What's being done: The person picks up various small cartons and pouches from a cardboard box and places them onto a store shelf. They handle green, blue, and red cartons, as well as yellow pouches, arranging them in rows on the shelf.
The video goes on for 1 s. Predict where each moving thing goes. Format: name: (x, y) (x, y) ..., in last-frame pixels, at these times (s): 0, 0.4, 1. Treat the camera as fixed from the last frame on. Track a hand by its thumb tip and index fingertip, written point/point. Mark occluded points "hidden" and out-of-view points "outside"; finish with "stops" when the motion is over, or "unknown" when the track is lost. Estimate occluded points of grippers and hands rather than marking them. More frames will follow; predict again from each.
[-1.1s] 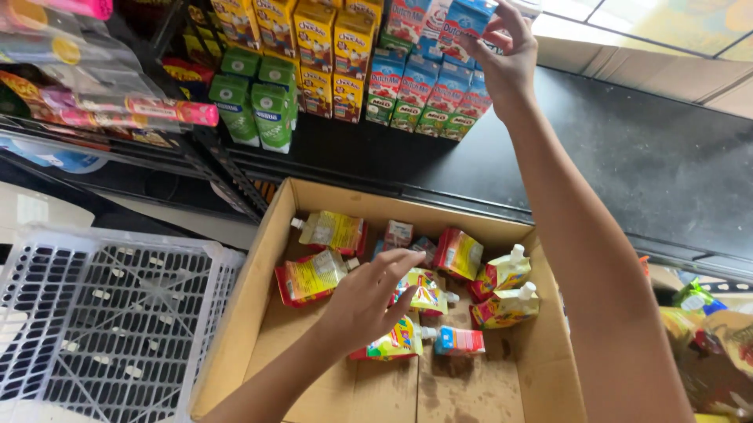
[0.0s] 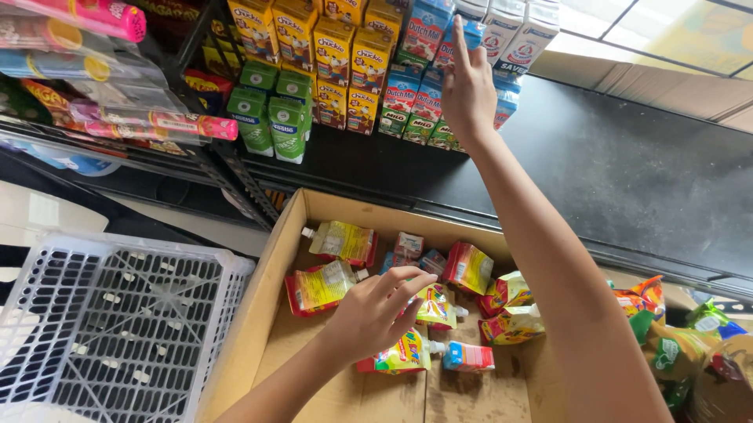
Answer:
left hand: (418, 303)/(430, 278) (417, 307)/(430, 281) (403, 281)/(412, 261)
right hand: (452, 70)/(462, 20) (456, 52)/(484, 50) (475, 60)/(495, 54)

